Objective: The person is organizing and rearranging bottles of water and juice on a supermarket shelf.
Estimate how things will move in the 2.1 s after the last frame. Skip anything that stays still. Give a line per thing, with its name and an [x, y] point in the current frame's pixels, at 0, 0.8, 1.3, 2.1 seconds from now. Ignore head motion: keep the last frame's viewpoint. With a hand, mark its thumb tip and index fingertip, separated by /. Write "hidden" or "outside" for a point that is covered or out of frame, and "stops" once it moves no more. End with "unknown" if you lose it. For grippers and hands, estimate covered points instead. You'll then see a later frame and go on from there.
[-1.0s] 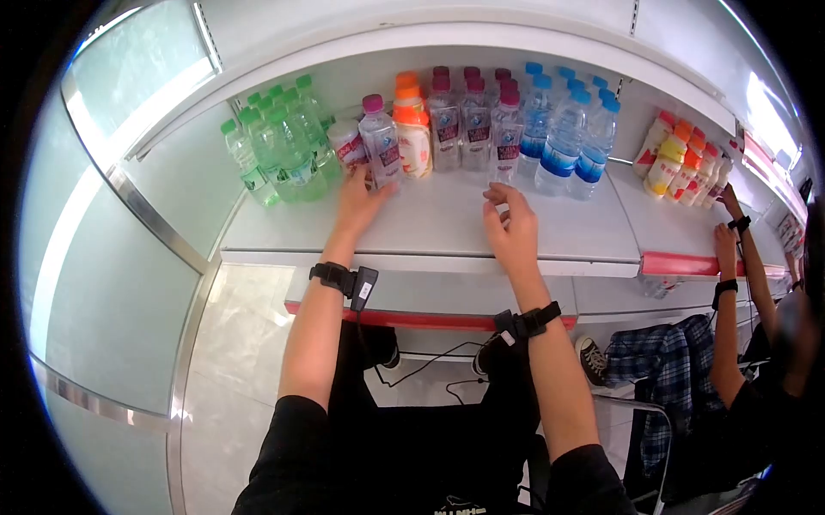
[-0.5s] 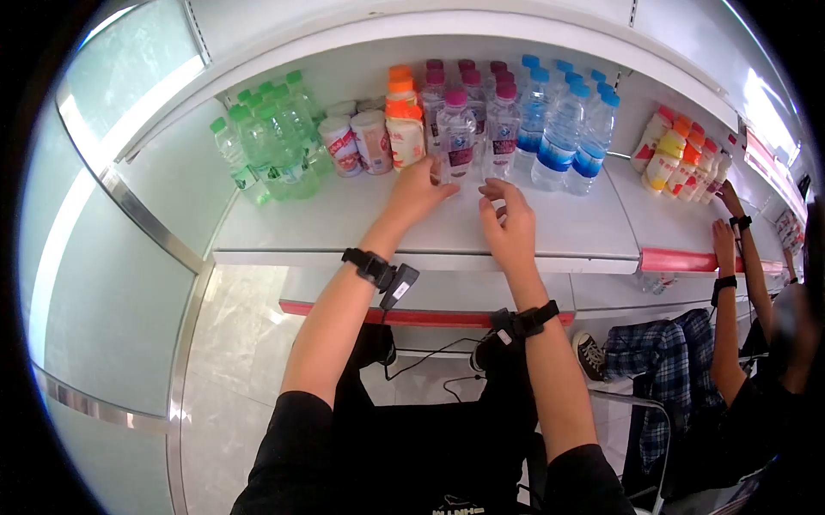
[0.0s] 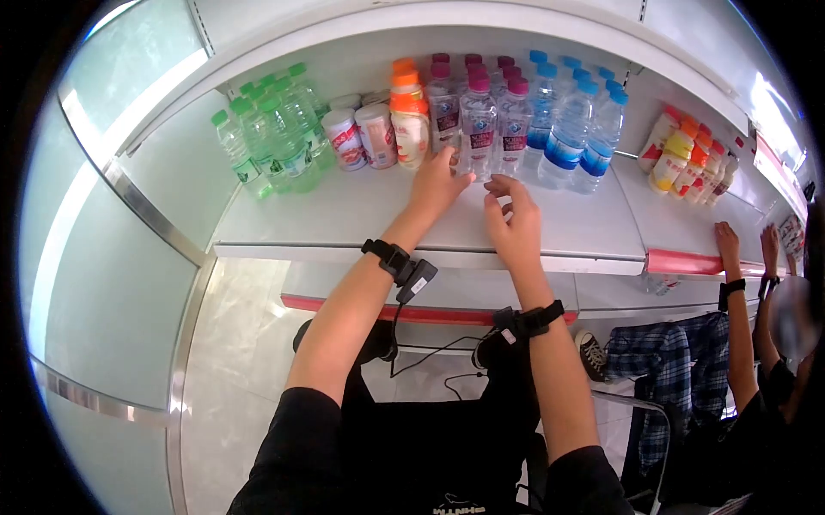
clear water bottle with magenta cap: [478, 126] [455, 123] stops
clear water bottle with magenta cap: [512, 126] [512, 126] [497, 125] [495, 127]
left hand: [474, 174]/[455, 151] [462, 146]/[432, 119] [456, 156]/[442, 144] [399, 182]/[390, 189]
right hand: [490, 194]/[494, 174] [506, 184]/[532, 159] [495, 162]/[512, 154] [504, 187]/[516, 185]

